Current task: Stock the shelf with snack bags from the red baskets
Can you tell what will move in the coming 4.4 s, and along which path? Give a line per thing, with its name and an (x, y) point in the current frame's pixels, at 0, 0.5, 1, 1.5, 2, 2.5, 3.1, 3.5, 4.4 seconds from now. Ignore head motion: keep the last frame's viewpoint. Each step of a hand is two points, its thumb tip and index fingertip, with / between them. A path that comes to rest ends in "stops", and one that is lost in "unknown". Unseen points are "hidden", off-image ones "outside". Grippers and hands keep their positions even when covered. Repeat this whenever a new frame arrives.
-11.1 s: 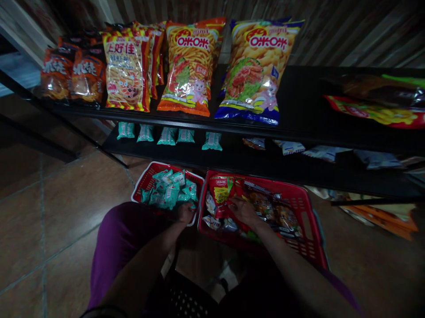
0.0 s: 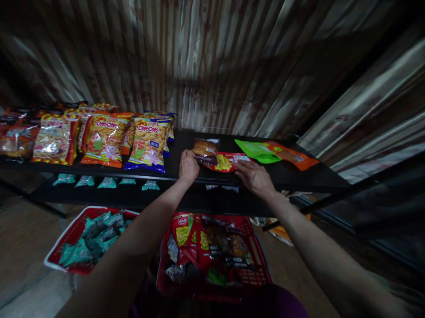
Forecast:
brown potato slice snack bag: (205, 151) (204, 150) (205, 152) (204, 160) (212, 164) (213, 179) (206, 229) (213, 238) (212, 224)
red and yellow snack pouch: (227, 163) (228, 161) (253, 164) stops
left hand: (190, 160)/(196, 157) (190, 160)/(196, 156) (191, 162)/(196, 158) (188, 177)/(195, 173) (191, 201)/(201, 190) (234, 230)/(206, 191) (196, 229)/(199, 217) (199, 228)/(205, 219) unknown
right hand: (237, 172)/(234, 165) (247, 167)/(243, 163) (235, 168)/(234, 155) (214, 168)/(215, 159) (223, 179)/(221, 164) (223, 216)/(225, 193) (240, 215)/(232, 202) (232, 210)/(230, 206) (228, 204)/(223, 204)

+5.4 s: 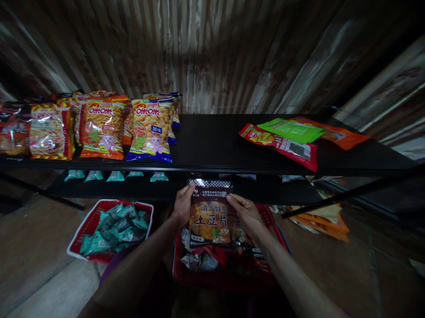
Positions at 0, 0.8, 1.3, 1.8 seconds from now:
brown potato slice snack bag: (211, 214) (218, 207) (213, 202) (211, 202)
left hand: (196, 183)/(198, 191) (205, 198)/(206, 204) (201, 193)/(203, 197) (198, 192)/(199, 200)
right hand: (227, 196)/(224, 197) (234, 193)/(232, 194) (229, 199)/(226, 200) (229, 201)/(227, 206)

